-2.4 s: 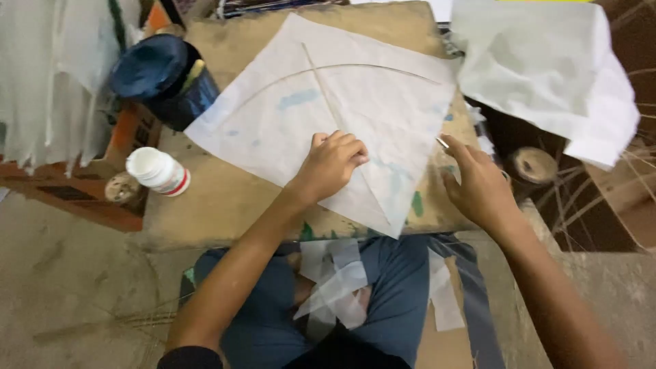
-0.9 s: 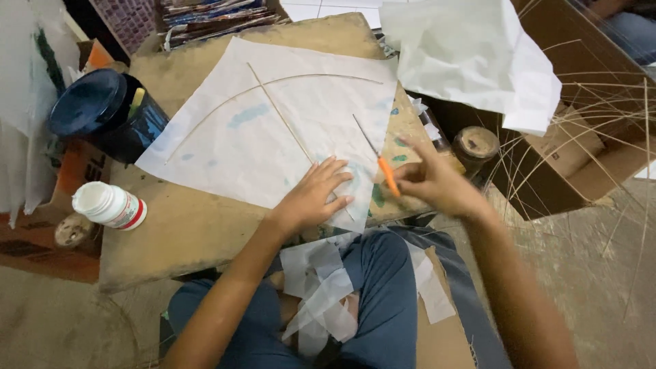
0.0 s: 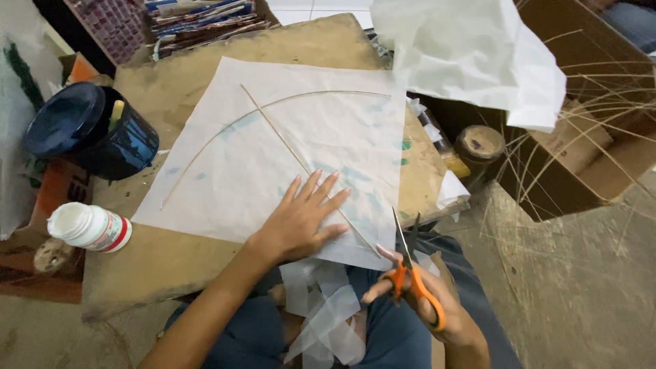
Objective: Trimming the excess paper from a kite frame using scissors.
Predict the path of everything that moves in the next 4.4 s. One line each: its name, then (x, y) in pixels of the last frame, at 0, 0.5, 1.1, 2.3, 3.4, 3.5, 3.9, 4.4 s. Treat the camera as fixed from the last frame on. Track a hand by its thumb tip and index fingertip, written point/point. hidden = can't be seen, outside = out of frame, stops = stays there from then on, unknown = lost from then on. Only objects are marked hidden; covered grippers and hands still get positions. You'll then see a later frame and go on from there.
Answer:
white paper kite with bamboo frame: (287, 156) (286, 179) (281, 179) (286, 180) (283, 184) stops
orange-handled scissors: (410, 269) (427, 270) (426, 303) (421, 302) (414, 291) stops
left hand: (346, 227)/(349, 189) (368, 234)/(366, 195) (393, 241)/(397, 208) (392, 247)/(402, 223) (389, 246)/(399, 224) stops
right hand: (418, 292)/(381, 245) (434, 296)/(385, 258) (407, 328)/(394, 281) (425, 329)/(377, 299) (415, 314)/(378, 305) (415, 314)/(378, 306) (415, 313)/(384, 309) (412, 312)/(386, 314)

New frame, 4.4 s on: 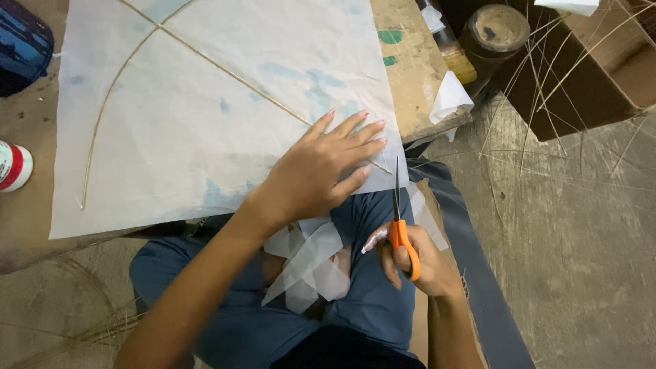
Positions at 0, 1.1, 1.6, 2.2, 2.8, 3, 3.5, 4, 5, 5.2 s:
left hand: (368, 170)/(385, 142) (368, 172)/(386, 142) (367, 172)/(385, 142) (369, 173)/(385, 143) (364, 162)/(385, 135) (362, 159)/(377, 135) (367, 169)/(376, 128) (365, 169)/(374, 131) (361, 173)/(373, 136) (361, 174)/(372, 136)
right hand: (397, 249)/(366, 250) (403, 245)/(372, 246) (408, 239)/(373, 246) (409, 238)/(376, 246) (403, 238)/(377, 244) stops

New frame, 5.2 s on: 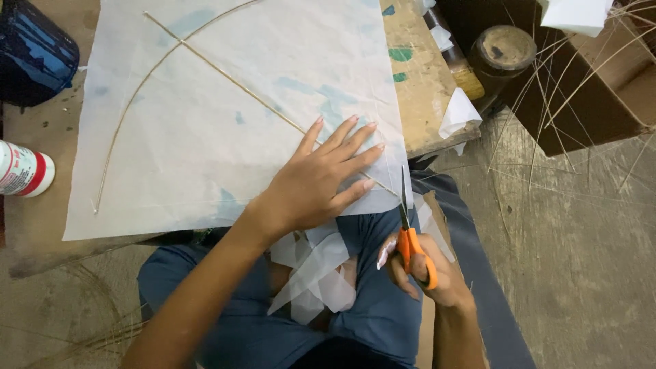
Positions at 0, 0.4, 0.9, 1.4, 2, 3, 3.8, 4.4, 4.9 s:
left hand: (370, 186)/(382, 149) (370, 186)/(383, 149) (370, 188)/(383, 151) (369, 190)/(383, 154) (368, 193)/(382, 157) (367, 195)/(384, 159) (366, 198)/(383, 162) (358, 171)/(376, 143) (359, 169)/(360, 130)

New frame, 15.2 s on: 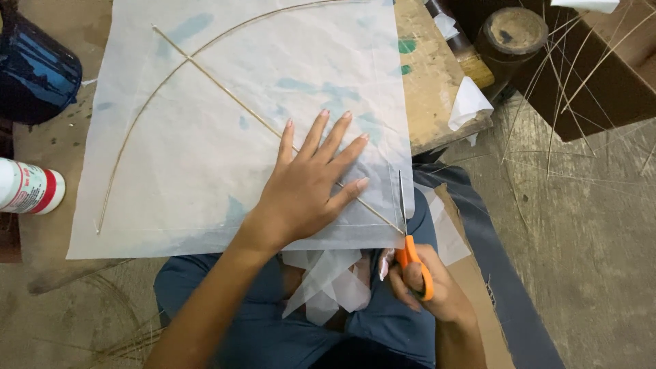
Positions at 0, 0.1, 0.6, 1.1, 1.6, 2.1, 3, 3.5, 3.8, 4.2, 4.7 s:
left hand: (366, 183)/(367, 138) (366, 183)/(368, 137) (365, 183)/(367, 138) (366, 183)/(368, 138) (365, 183)/(367, 138) (366, 184)/(367, 139) (378, 172)/(377, 122) (383, 174)/(379, 123) (383, 180)/(381, 128) stops
right hand: (411, 265)/(380, 269) (413, 264)/(379, 268) (410, 260)/(377, 264) (409, 259)/(379, 266) (408, 256)/(378, 264) (410, 253)/(379, 269) (408, 255)/(392, 272) (401, 253)/(402, 273) (407, 255)/(400, 288) (401, 256)/(393, 280) (398, 255)/(402, 291)

